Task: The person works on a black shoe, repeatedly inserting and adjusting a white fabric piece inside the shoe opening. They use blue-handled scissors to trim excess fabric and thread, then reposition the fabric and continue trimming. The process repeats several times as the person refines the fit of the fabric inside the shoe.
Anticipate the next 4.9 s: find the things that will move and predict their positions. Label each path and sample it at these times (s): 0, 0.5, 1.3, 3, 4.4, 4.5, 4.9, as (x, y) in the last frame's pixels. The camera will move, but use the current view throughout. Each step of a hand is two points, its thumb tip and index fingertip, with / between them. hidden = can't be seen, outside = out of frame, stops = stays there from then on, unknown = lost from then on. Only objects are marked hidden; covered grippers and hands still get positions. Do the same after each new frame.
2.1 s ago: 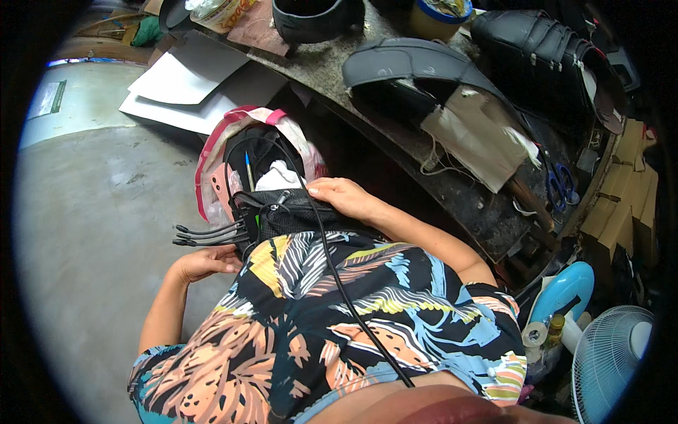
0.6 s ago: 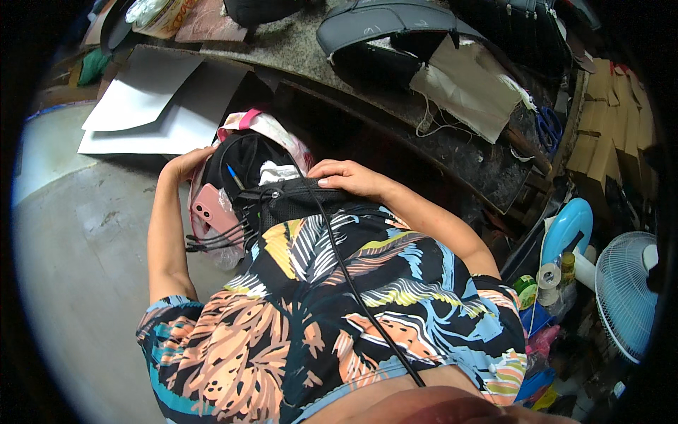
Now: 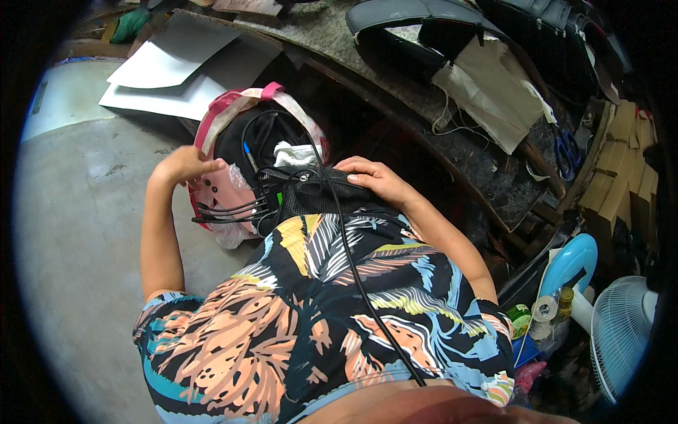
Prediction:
pink smartphone: (221, 189) (212, 181) (223, 175) (248, 177) (290, 200) stops
pink and white tote bag: (257, 152) (258, 154) (272, 162) stops
left hand: (222, 164)/(200, 173) (201, 160)/(200, 161) (237, 165)/(222, 146) (263, 159)/(267, 145) (276, 209)/(283, 192) (282, 208)/(287, 196) (288, 210)/(288, 208)
right hand: (348, 182)/(335, 176) (350, 183)/(337, 178) (350, 188)/(338, 180) (341, 179)/(330, 184) (345, 172)/(333, 182) (353, 175)/(342, 184) (374, 193)/(362, 187)

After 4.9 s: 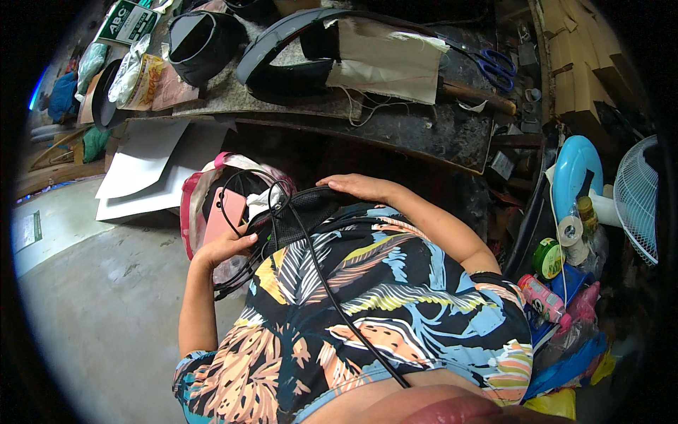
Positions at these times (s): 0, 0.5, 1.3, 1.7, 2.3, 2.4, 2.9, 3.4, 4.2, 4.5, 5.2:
unfinished black shoe: (311, 50) (311, 50) (317, 39) (319, 39) (323, 42) (324, 40) (323, 37) (326, 35) (312, 24) (321, 24) (321, 27)
white lining fabric: (387, 61) (387, 61) (403, 67) (405, 71) (408, 61) (411, 59) (407, 57) (409, 56) (383, 46) (391, 51) (389, 50)
left hand: (256, 235)/(260, 234) (262, 221)/(257, 227) (333, 97)/(328, 74) (345, 94)/(331, 73) (340, 82)/(338, 74) (337, 78)/(335, 72) (352, 68)/(342, 65) (347, 66)/(338, 63) (353, 57)/(330, 49) (349, 80)/(333, 51) (342, 59)/(332, 52)
right hand: (326, 185)/(317, 187) (338, 181)/(330, 184) (346, 179)/(341, 175) (350, 187)/(345, 168) (368, 85)/(364, 73) (373, 81)/(370, 69) (369, 80)/(360, 70) (366, 87)/(357, 79) (387, 55)/(384, 36) (374, 97)/(365, 79) (368, 88)/(360, 76)

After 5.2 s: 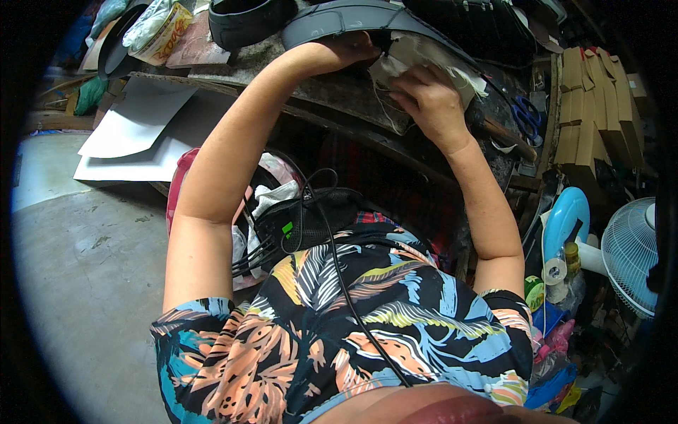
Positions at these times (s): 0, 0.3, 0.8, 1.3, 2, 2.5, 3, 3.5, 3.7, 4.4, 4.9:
unfinished black shoe: (362, 24) (362, 25) (362, 25) (360, 24) (360, 21) (360, 21) (360, 27) (359, 33) stops
white lining fabric: (428, 64) (430, 63) (427, 67) (429, 77) (434, 76) (435, 75) (439, 77) (438, 85) stops
blue-handled scissors: (520, 110) (520, 110) (520, 110) (516, 108) (531, 115) (420, 155) (399, 134) (394, 129) (391, 131) (393, 133) (393, 137)
left hand: (379, 60)/(368, 51) (378, 57)/(367, 52) (367, 63)/(371, 53) (362, 69)/(373, 47) (362, 67)/(380, 58) (370, 70)/(372, 58) (373, 70)/(376, 61) (377, 86)/(381, 79) stops
right hand: (399, 95)/(396, 81) (407, 91)/(403, 82) (411, 104)/(411, 97) (527, 121)/(533, 114) (540, 141)/(541, 124) (450, 176)/(406, 188) (433, 140)/(377, 168) (419, 130)/(367, 158) (413, 133)/(366, 158) (420, 135)/(374, 161) (420, 139)/(374, 167)

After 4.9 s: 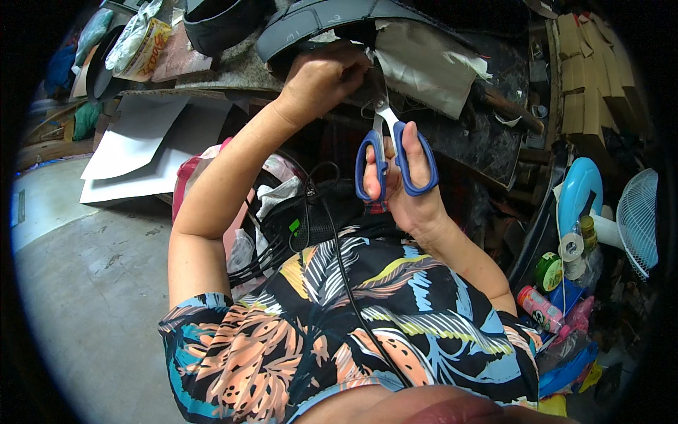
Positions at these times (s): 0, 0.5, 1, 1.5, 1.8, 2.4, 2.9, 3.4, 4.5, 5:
unfinished black shoe: (335, 21) (337, 21) (338, 23) (342, 24) (342, 24) (344, 8) (362, 1) outside (357, 2) (355, 6)
white lining fabric: (428, 67) (433, 71) (433, 76) (430, 74) (430, 74) (426, 65) (432, 48) stops
blue-handled scissors: (389, 122) (388, 115) (389, 118) (409, 143) (532, 91) (509, 69) stops
left hand: (362, 71)/(365, 61) (360, 71)/(362, 59) (357, 76)/(362, 61) (332, 91)/(331, 82) (309, 102)/(316, 90) (382, 37)/(364, 29) (381, 43)/(376, 23) (370, 50)/(387, 28) (370, 41)/(367, 35) (361, 54)/(358, 51)
right hand: (416, 121)/(372, 156) (416, 114)/(370, 144) (416, 118)/(373, 146) (427, 152)/(408, 169) (529, 106)/(539, 108) (509, 46)/(500, 35) (414, 47)/(403, 26) (409, 54)/(399, 38) (388, 69)/(387, 62) (387, 73)/(381, 62)

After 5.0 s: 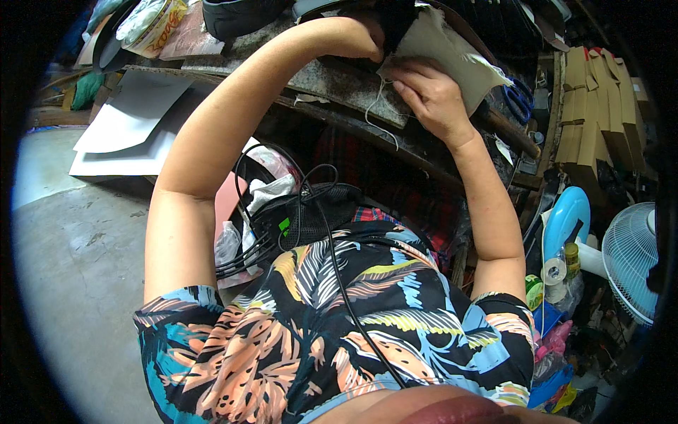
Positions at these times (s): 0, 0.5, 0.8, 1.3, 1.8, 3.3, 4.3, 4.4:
unfinished black shoe: (375, 13) (368, 21) (371, 19) (370, 16) (366, 22) (377, 27) stops
left hand: (371, 61)/(368, 57) (371, 73)/(382, 61) (374, 89)/(386, 71) (384, 69)/(392, 60) (383, 58)/(392, 46) outside outside outside
right hand: (396, 83)/(392, 72) (406, 81)/(395, 72) (427, 63)/(412, 50) (421, 108)/(414, 91) (484, 96)/(481, 84) (467, 22)/(465, 5) outside outside

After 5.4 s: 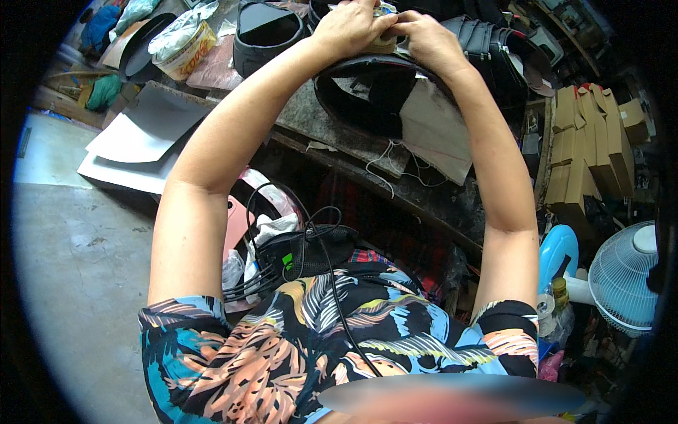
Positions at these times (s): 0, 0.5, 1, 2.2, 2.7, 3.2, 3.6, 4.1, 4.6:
unfinished black shoe: (381, 93) (381, 93) (376, 88) (374, 83) (370, 84) (372, 86) stops
left hand: (394, 35)/(383, 19) (384, 25)/(385, 12) (405, 138)/(390, 115) (377, 122)/(374, 116) (369, 122)/(364, 125) (377, 131)/(383, 123) (382, 128)/(383, 120) (382, 123)/(381, 121) (377, 139)/(386, 129)
right hand: (412, 34)/(389, 30) (463, 27)/(442, 12) (424, 142)/(418, 119) (390, 144)/(391, 126) (374, 155)/(380, 131) (383, 163)/(390, 135) (401, 148)/(404, 132) (391, 149)/(397, 128) (391, 173)/(389, 145)

